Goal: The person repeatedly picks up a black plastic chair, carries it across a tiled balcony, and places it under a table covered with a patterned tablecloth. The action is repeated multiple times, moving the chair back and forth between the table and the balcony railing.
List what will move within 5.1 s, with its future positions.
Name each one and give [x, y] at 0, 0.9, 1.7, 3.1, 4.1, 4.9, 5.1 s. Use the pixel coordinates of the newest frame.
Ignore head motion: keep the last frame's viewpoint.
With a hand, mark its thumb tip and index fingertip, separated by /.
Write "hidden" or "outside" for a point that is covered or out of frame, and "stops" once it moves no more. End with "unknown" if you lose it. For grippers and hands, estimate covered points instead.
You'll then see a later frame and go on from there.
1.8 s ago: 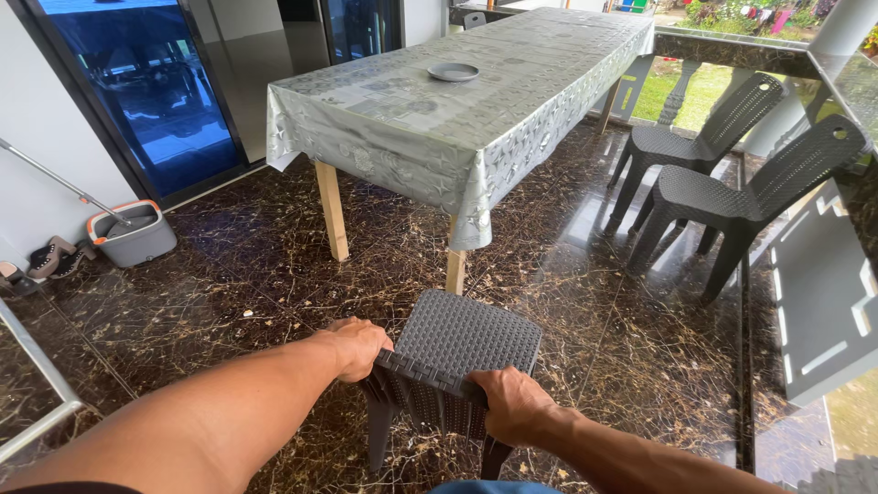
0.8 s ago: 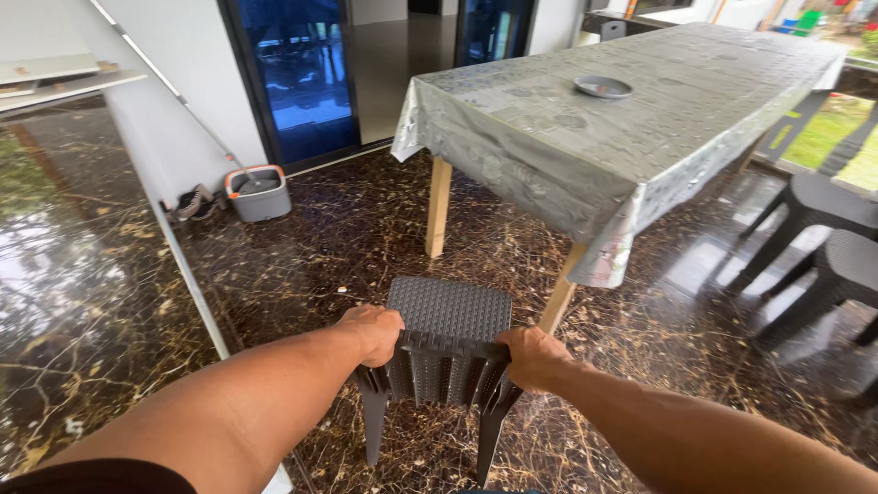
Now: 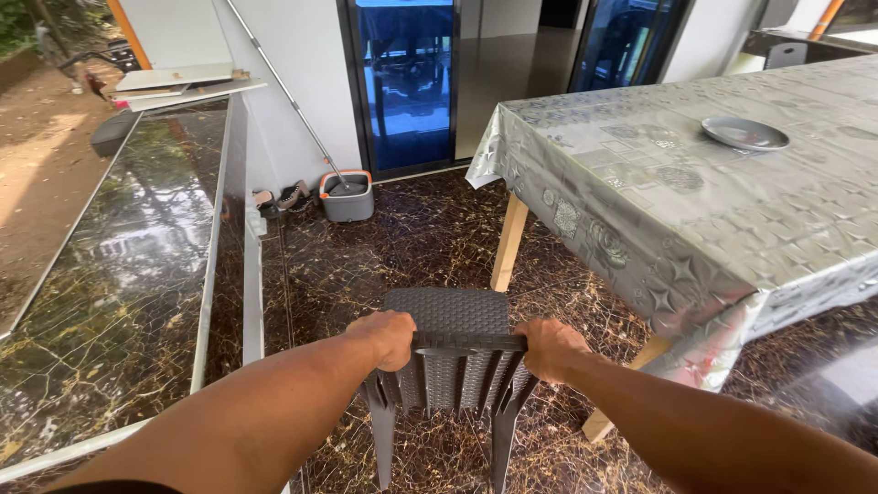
black woven plastic chair: [447, 354] [411, 317] [378, 288] [373, 178] [382, 123] [426, 86] [439, 77]
left hand: [390, 350]/[412, 327] [367, 352]/[366, 335] [330, 294]/[332, 303] [333, 168]/[335, 173] [354, 111]/[355, 118] [409, 74]/[409, 80] [425, 66]/[425, 74]
right hand: [530, 351]/[516, 350] [488, 328]/[482, 327] [459, 272]/[466, 286] [432, 160]/[432, 171] [429, 111]/[427, 119] [465, 75]/[463, 77] [476, 67]/[474, 70]

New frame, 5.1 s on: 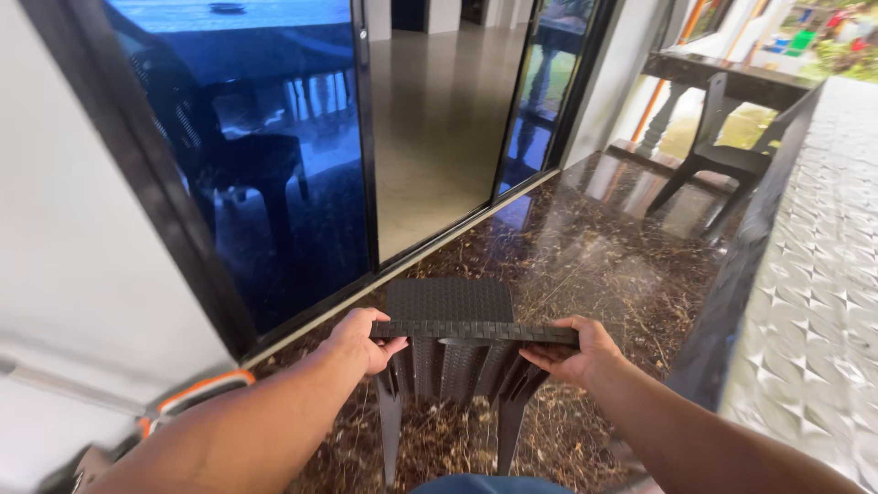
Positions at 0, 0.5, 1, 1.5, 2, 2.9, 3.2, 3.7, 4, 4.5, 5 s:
black woven plastic chair: [450, 350] [483, 286] [510, 237] [539, 208] [597, 203] [694, 163] [713, 156] [752, 157] [770, 160] [799, 166] [808, 170]
left hand: [389, 315]/[390, 326] [440, 247]/[440, 255] [474, 208]/[472, 218] [511, 185]/[512, 192] [569, 184]/[570, 190] [681, 152]/[679, 156] [704, 149]/[702, 153] [745, 154]/[744, 157] [766, 161]/[766, 165] [801, 167]/[801, 172] [811, 178]/[810, 179]
right hand: [557, 323]/[550, 326] [578, 281]/[570, 285] [593, 232]/[586, 236] [613, 209]/[607, 212] [675, 208]/[667, 209] [756, 178]/[750, 183] [773, 172]/[767, 177] [802, 177]/[797, 181] [805, 184]/[802, 188] [829, 187]/[826, 189] [817, 192]/[815, 193]

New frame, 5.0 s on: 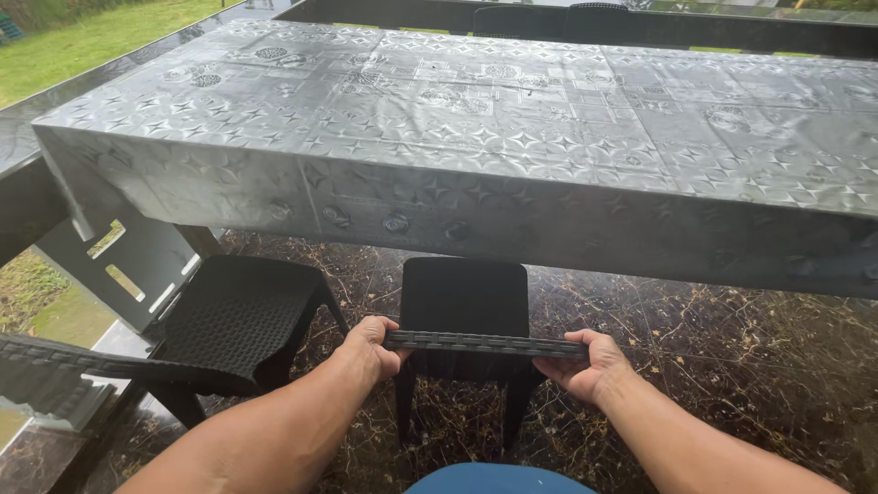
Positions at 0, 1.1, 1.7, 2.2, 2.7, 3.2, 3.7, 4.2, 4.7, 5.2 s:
black woven plastic chair: [464, 336] [449, 328] [429, 350] [429, 350] [436, 359] [500, 376] [602, 419] [602, 419] hidden hidden
left hand: [396, 323]/[399, 325] [372, 305]/[375, 313] [367, 322]/[373, 326] [367, 323]/[377, 328] [377, 327]/[387, 344] [445, 345]/[422, 351] [681, 344]/[647, 293] outside outside outside
right hand: [568, 335]/[559, 337] [551, 339]/[544, 341] [544, 356]/[524, 362] [543, 360]/[522, 368] [557, 366]/[538, 383] [625, 388]/[616, 404] [797, 385]/[837, 350] outside outside outside

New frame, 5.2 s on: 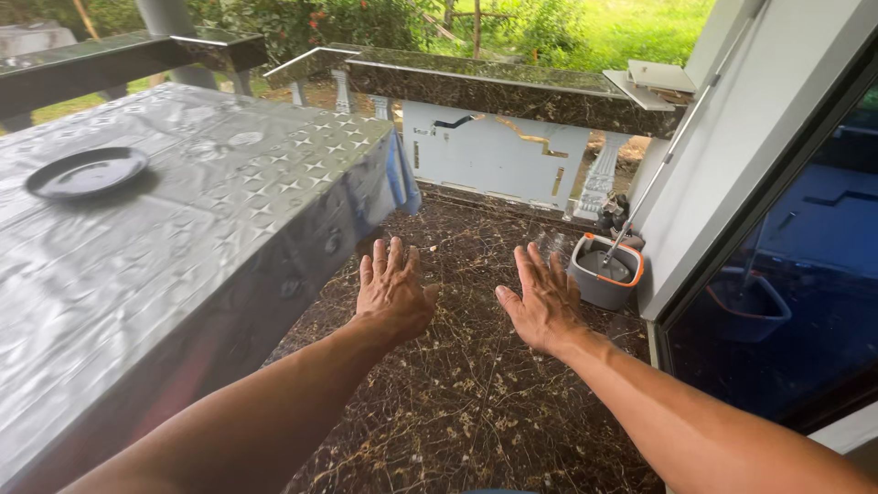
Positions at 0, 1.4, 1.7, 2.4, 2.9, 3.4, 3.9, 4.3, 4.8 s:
left hand: [436, 286]/[411, 246] [455, 140]/[432, 121] [426, 142]/[400, 127] [340, 136]/[310, 126] [244, 119]/[213, 111] [125, 113]/[85, 106] outside outside outside
right hand: [501, 292]/[522, 251] [482, 138]/[482, 118] [453, 131]/[450, 110] [355, 115]/[343, 96] [264, 105]/[252, 91] [140, 91]/[118, 78] outside outside outside

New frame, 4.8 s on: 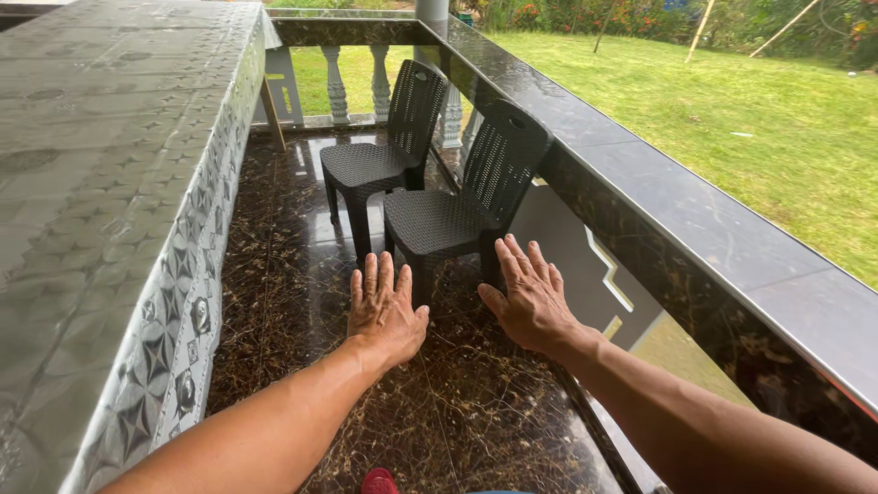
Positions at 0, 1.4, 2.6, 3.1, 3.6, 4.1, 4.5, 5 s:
left hand: [424, 308]/[402, 263] [346, 147]/[327, 127] [337, 87]/[335, 71] [361, 80]/[370, 65] [383, 81]/[395, 69] [426, 103]/[447, 96] [463, 119]/[489, 112] [475, 117]/[498, 116]
right hand: [480, 290]/[501, 242] [391, 129]/[402, 106] [374, 92]/[394, 82] [389, 90]/[412, 85] [402, 94]/[427, 92] [423, 118]/[444, 121] [428, 126]/[437, 132] [418, 129]/[419, 136]

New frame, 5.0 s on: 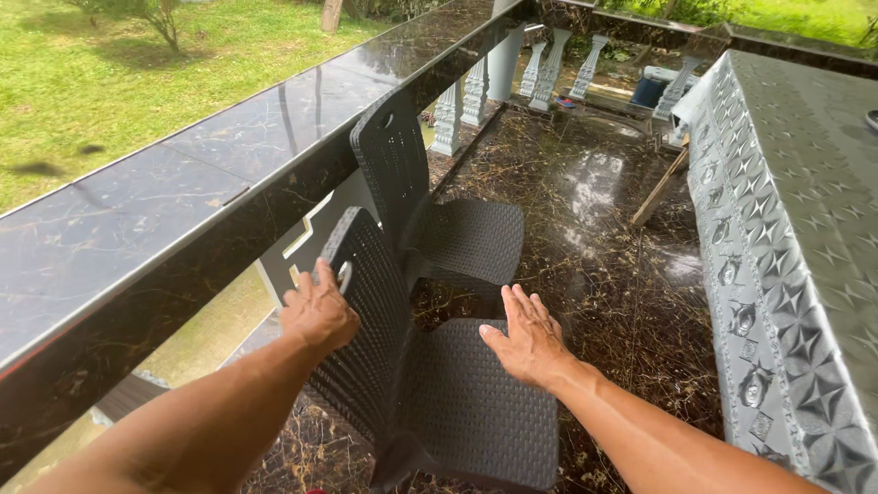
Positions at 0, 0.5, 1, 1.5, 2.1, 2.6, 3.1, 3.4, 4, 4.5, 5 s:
black woven plastic chair: [425, 377] [477, 394] [508, 383] [546, 410] [557, 437] outside outside outside outside outside outside
left hand: [336, 305]/[317, 258] [426, 321]/[413, 264] [459, 328]/[467, 299] [432, 341]/[482, 342] [456, 409]/[483, 397] [499, 438]/[523, 467] outside outside outside outside unknown
right hand: [485, 328]/[509, 285] [450, 342]/[482, 313] [495, 362]/[540, 344] [461, 344]/[486, 357] [473, 454]/[489, 417] outside outside outside unknown

